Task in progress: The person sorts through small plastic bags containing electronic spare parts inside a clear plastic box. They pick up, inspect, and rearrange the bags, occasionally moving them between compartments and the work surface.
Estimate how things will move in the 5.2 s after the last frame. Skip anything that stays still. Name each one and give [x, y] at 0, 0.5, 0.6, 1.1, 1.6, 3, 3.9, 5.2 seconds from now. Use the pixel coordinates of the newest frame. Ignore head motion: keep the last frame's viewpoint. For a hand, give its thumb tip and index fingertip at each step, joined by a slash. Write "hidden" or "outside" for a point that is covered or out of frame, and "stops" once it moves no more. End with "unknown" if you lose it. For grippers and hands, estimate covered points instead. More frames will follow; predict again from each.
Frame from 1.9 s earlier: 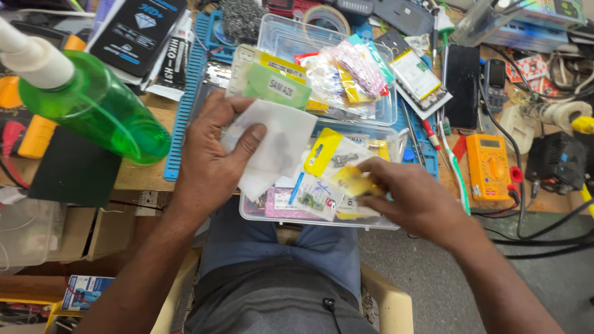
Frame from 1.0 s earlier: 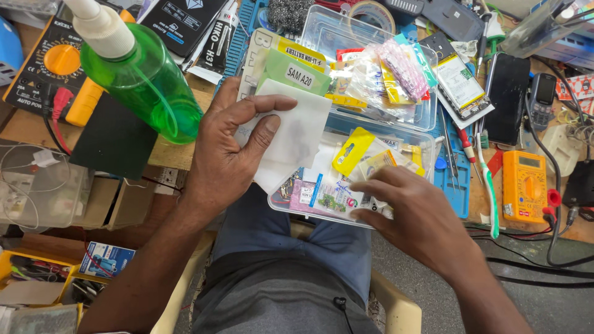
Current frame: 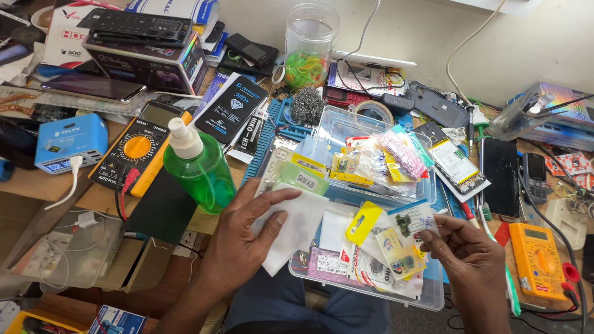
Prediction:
stack of packets with SAM A20 battery pack: [291, 206] [284, 238] [281, 243] [278, 236] [289, 220] [284, 223] [274, 227] [299, 199]
small clear bag with blue strip: [413, 223] [303, 232] [297, 231] [302, 223] [306, 201] [291, 227] [283, 231] [314, 199]
left hand: [284, 216]/[295, 197] [289, 242]/[287, 240] [281, 241]/[278, 242] [275, 229]/[274, 232] [287, 213]/[284, 218] [283, 226]/[286, 210] [275, 231]/[278, 217] [307, 223]/[300, 190]
right hand: [426, 236]/[430, 219] [351, 189]/[346, 180] [341, 172]/[339, 166] [335, 160]/[332, 151] [331, 201]/[325, 188] [400, 238]/[403, 207] [350, 178]/[348, 161] [341, 202]/[336, 186]

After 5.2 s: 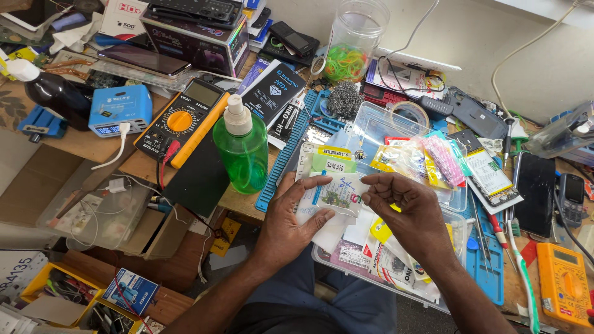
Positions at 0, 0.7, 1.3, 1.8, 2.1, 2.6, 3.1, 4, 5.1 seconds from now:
stack of packets with SAM A20 battery pack: [329, 190] [312, 188] [322, 193] [374, 204] [327, 189] [327, 196] [337, 243] [317, 211] [308, 203]
small clear bag with blue strip: [338, 193] [321, 195] [329, 197] [358, 208] [331, 188] [331, 190] hidden hidden hidden
small bag with orange-yellow edge: hidden [419, 250] [421, 251] [374, 231] [320, 214] [324, 224] [320, 298] [312, 243] [291, 239]
yellow-edged ORIGINAL parts bag: [397, 237] [397, 237] [397, 237] [399, 236] [401, 236] [414, 238] [368, 271] [345, 203] [302, 205]
left hand: [333, 214]/[330, 181] [319, 207]/[317, 190] [325, 210]/[329, 194] [372, 230]/[368, 206] [327, 203]/[324, 187] [327, 208]/[334, 198] [343, 270]/[338, 261] [329, 215]/[322, 213] [314, 211]/[301, 180]
right hand: [366, 198]/[363, 182] [436, 261]/[437, 230] [410, 275]/[432, 228] [431, 231]/[429, 197] [415, 261]/[420, 216] [437, 244]/[431, 215] [389, 253]/[392, 223] [378, 212]/[378, 189] [417, 273]/[412, 237]

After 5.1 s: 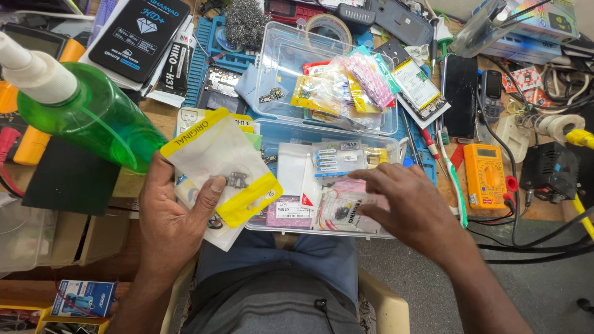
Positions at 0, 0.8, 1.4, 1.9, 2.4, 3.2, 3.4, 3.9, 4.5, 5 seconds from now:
stack of packets with SAM A20 battery pack: [215, 172] [242, 172] [228, 169] [234, 174] [234, 175] [235, 177] [234, 180] [248, 168] [240, 173] [246, 182]
yellow-edged ORIGINAL parts bag: [223, 169] [256, 161] [231, 163] [237, 166] [235, 165] [243, 176] [241, 175] [258, 166] [251, 173] [259, 182]
white TECHNO parts bag: [348, 210] [256, 172] [235, 167] [236, 171] [236, 167] [225, 174] [222, 174] [234, 146] [220, 146] [225, 147]
small blue-striped MAX bag: [340, 160] [340, 160] [339, 160] [338, 162] [353, 143] [252, 161] [247, 160] [256, 131] [239, 140] [247, 144]
clear bag with teal circuit board: hidden hidden hidden hidden [334, 164] [330, 169] [338, 161] [268, 167] [259, 166] [268, 174]
grey antistatic parts bag: hidden hidden hidden hidden hidden hidden [330, 165] [330, 165] [354, 138] [362, 143]
left hand: [224, 180]/[199, 144] [256, 172]/[253, 151] [235, 176]/[204, 117] [235, 178]/[208, 122] [238, 176]/[240, 153] [239, 177]/[232, 160] [231, 172]/[213, 134] [257, 163]/[252, 144] [240, 168]/[247, 147] [252, 173]/[259, 154]
right hand: [361, 212]/[353, 176] [340, 155]/[334, 135] [358, 185]/[353, 169] [351, 189]/[354, 157] [381, 153]/[376, 139] [347, 184]/[345, 147] [357, 173]/[352, 147] [367, 158]/[358, 142] [377, 153]/[371, 136] [386, 155]/[384, 146]

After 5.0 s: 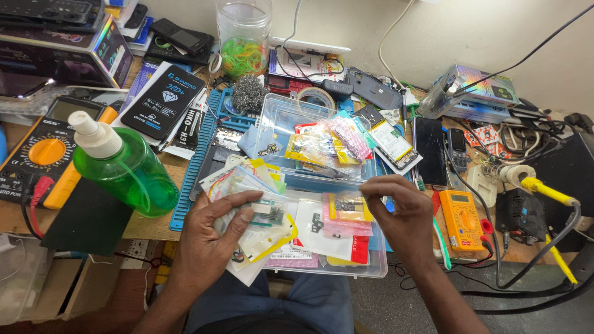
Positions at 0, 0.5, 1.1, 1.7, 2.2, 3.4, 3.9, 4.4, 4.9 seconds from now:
stack of packets with SAM A20 battery pack: [247, 221] [302, 224] [271, 199] [243, 172] [245, 179] [293, 192] [280, 194] [275, 191] [273, 186]
yellow-edged ORIGINAL parts bag: [258, 221] [313, 221] [282, 198] [257, 175] [259, 183] [302, 197] [292, 199] [283, 199] [273, 200]
white TECHNO parts bag: [232, 190] [299, 191] [259, 172] hidden hidden hidden hidden hidden hidden
grey antistatic parts bag: [345, 186] [336, 208] [289, 179] [249, 158] [253, 162] [297, 174] [272, 175] [264, 171] [265, 172]
small yellow bag with black circuit board: [350, 208] [350, 208] [350, 208] [352, 203] [352, 201] [340, 193] [300, 183] [297, 177] [303, 183]
left hand: [252, 212]/[258, 196] [321, 226]/[316, 202] [283, 195]/[274, 174] [251, 174]/[232, 143] [250, 180]/[237, 147] [309, 206]/[307, 181] [288, 192]/[284, 174] [289, 193]/[279, 176] [279, 178]/[276, 180]
right hand: [366, 196]/[363, 188] [352, 204]/[356, 201] [367, 206]/[362, 192] [374, 217]/[367, 194] [364, 217]/[356, 195] [366, 202]/[357, 185] [369, 202]/[361, 187] [317, 200]/[317, 171] [325, 191]/[320, 170]

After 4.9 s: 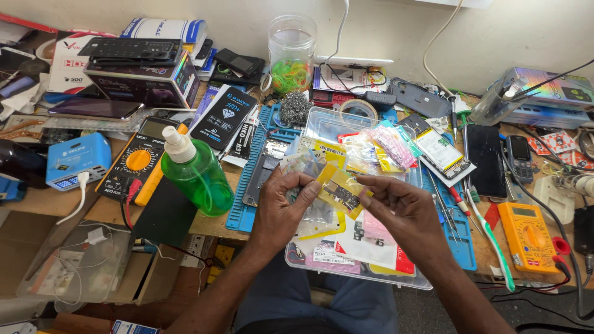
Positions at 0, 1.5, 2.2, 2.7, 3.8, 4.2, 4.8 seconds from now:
stack of packets with SAM A20 battery pack: [314, 193] [312, 196] [297, 194] [285, 191] [278, 192] [313, 182] [284, 202]
yellow-edged ORIGINAL parts bag: [314, 206] [315, 209] [302, 208] [292, 210] [286, 212] [317, 207] [289, 218]
grey antistatic parts bag: [306, 181] [316, 189] [293, 185] [280, 189] [281, 198] hidden hidden
small yellow bag with black circuit board: [342, 191] [344, 195] [326, 186] [314, 181] [298, 184] [315, 182] hidden
pink bubble-wrap pouch: [379, 227] [379, 227] [385, 219] [398, 202] [399, 213] [353, 167] [305, 174]
red and white parts bag: [373, 247] [373, 247] [373, 247] [373, 247] [388, 209] [350, 163] [306, 171]
left hand: [320, 186]/[317, 188] [316, 192]/[318, 190] [302, 187]/[300, 189] [288, 186]/[287, 187] [278, 187]/[275, 186] [314, 176]/[315, 179] [294, 183]/[288, 181]
right hand: [363, 200]/[358, 180] [372, 207]/[373, 196] [397, 234]/[391, 202] [425, 209]/[422, 194] [402, 223]/[405, 204] [357, 181]/[369, 161] [386, 245]/[380, 214]

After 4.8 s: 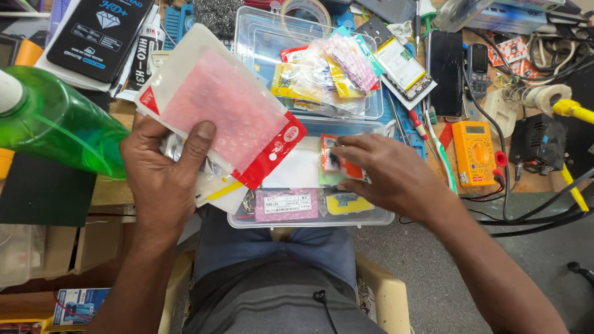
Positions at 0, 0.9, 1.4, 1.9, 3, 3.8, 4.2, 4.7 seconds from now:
stack of packets with SAM A20 battery pack: [204, 153] [255, 164] [228, 160] [221, 166] [197, 180] [197, 184] [202, 185] [204, 182]
yellow-edged ORIGINAL parts bag: [215, 174] [258, 179] [230, 176] [225, 184] [202, 197] [202, 199] [207, 203] [208, 198]
pink bubble-wrap pouch: [227, 109] [241, 93] [203, 95] [196, 105] [161, 122] [159, 128] [164, 128] [170, 126]
red and white parts bag: [223, 107] [259, 122] [232, 110] [225, 118] [196, 128] [197, 132] [201, 136] [205, 135]
orange parts bag: [342, 158] [290, 124] [254, 127] [242, 133] [213, 146] [211, 150] [218, 151] [219, 149]
small clear bag with white label: hidden hidden [335, 163] [348, 134] hidden hidden hidden hidden
small white bag with yellow label: hidden hidden hidden [347, 177] [317, 168] [271, 180] stops
green SPARE PARTS packet: [329, 176] [329, 176] [329, 176] [329, 176] [329, 176] [356, 148] [377, 122] [379, 119]
left hand: [213, 125]/[206, 122] [251, 127]/[253, 106] [225, 134]/[217, 105] [218, 141]/[213, 123] [187, 158]/[182, 139] [187, 160]/[177, 132] [191, 160]/[183, 136] [195, 158]/[189, 137]
right hand: [341, 184]/[334, 149] [324, 164]/[307, 145] [345, 176]/[332, 144] [364, 142]/[355, 127] [351, 160]/[343, 138] [369, 138]/[369, 138] [395, 119]/[387, 112] [394, 120]/[388, 109]

